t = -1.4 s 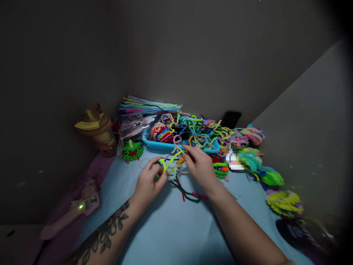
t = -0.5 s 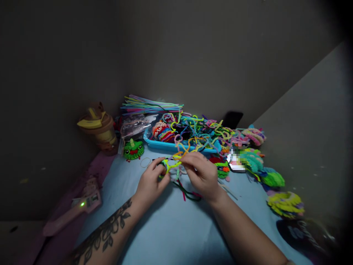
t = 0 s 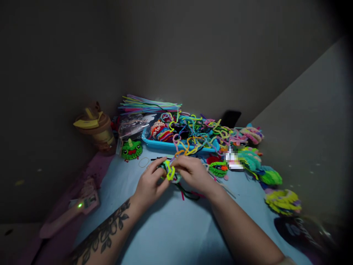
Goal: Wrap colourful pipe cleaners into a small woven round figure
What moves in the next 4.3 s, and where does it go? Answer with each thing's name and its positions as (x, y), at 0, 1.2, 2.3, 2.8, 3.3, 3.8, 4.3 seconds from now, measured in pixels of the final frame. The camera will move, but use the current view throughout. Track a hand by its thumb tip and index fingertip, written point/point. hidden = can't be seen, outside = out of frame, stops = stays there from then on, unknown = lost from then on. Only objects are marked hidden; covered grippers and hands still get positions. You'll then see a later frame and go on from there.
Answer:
round woven pipe cleaner figure with loose strands: (167, 170) (165, 165) (164, 163) (153, 159) (158, 161) (160, 165) (163, 165)
left hand: (168, 177)/(166, 178) (164, 172)/(162, 175) (163, 170)/(161, 175) (156, 161)/(151, 163) (161, 166)/(157, 167) (164, 171)/(160, 164) (167, 174)/(163, 164)
right hand: (177, 166)/(171, 169) (170, 173)/(165, 154) (171, 168)/(166, 168) (164, 187)/(160, 192) (182, 162)/(176, 161) (171, 165)/(168, 166) (171, 164)/(168, 167)

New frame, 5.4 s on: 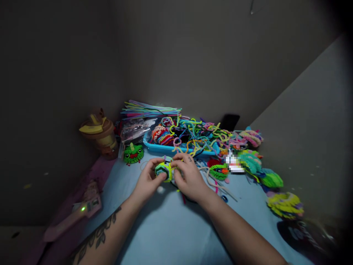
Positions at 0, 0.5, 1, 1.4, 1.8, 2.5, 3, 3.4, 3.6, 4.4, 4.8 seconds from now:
left hand: (168, 173)/(164, 162) (168, 174)/(164, 163) (168, 174)/(164, 163) (168, 176)/(166, 165) (170, 180)/(168, 168) (164, 169)/(158, 161) (163, 168)/(160, 161) (167, 173)/(162, 162) (169, 178)/(165, 164) (166, 168)/(161, 156) (171, 176)/(169, 163)
right hand: (177, 171)/(169, 169) (176, 169)/(169, 168) (174, 166)/(171, 169) (172, 169)/(169, 169) (173, 175)/(173, 177) (174, 172)/(176, 177) (176, 172)/(171, 158) (171, 171)/(169, 174) (171, 175)/(171, 180) (171, 168)/(172, 168) (171, 168)/(174, 168)

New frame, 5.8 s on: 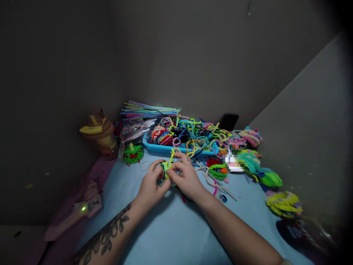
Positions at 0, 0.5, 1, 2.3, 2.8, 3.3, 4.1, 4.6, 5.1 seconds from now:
round woven pipe cleaner figure with loose strands: (166, 169) (164, 169) (166, 171) (166, 171) (164, 169) (158, 164) (157, 167) (161, 172) (160, 173)
left hand: (167, 178)/(162, 181) (165, 174)/(160, 178) (166, 177)/(162, 180) (168, 175)/(162, 179) (165, 173)/(159, 177) (161, 170)/(156, 174) (164, 170)/(152, 155) (166, 176)/(157, 153) (164, 175)/(157, 153)
right hand: (169, 171)/(170, 175) (170, 168)/(169, 170) (178, 163)/(172, 163) (173, 175)/(170, 165) (171, 173)/(165, 173) (168, 179)/(162, 184) (169, 174)/(164, 177) (172, 173)/(167, 171) (170, 171)/(166, 170)

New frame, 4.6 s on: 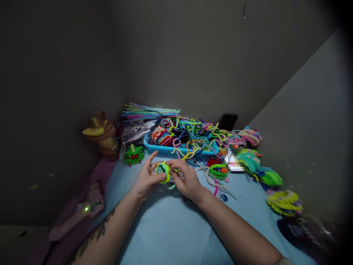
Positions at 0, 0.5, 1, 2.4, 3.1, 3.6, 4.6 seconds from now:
left hand: (167, 175)/(158, 152) (165, 174)/(158, 153) (165, 173)/(157, 153) (169, 177)/(163, 157) (167, 172)/(162, 158) (172, 178)/(164, 161) (169, 174)/(164, 161)
right hand: (173, 172)/(168, 170) (171, 170)/(167, 170) (171, 170)/(169, 168) (169, 172)/(172, 176) (171, 170)/(169, 171) (173, 169)/(171, 171) (176, 163)/(173, 163)

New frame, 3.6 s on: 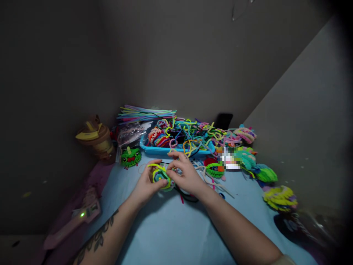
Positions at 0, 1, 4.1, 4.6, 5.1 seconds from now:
round woven pipe cleaner figure with loose strands: (162, 177) (160, 173) (159, 176) (159, 173) (156, 170)
left hand: (168, 180)/(160, 162) (165, 175)/(160, 162) (165, 176)/(160, 163) (164, 175)/(159, 163) (160, 171)/(156, 160)
right hand: (169, 171)/(167, 172) (171, 165)/(168, 164) unknown

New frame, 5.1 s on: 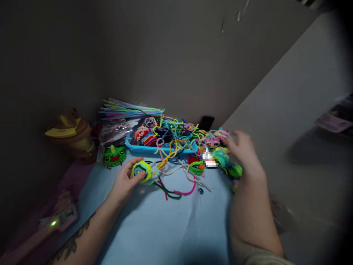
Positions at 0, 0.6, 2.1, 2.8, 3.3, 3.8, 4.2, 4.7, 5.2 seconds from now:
mint and lime pipe cleaner figure: (222, 157) (221, 151) (218, 154) (214, 155) stops
left hand: (147, 172)/(142, 161) (148, 174)/(144, 161) (148, 174)/(144, 162) (149, 176)/(146, 164) (149, 176)/(141, 160) (150, 174)/(143, 160) (150, 173)/(144, 160) (152, 175)/(150, 164) (153, 176)/(149, 162)

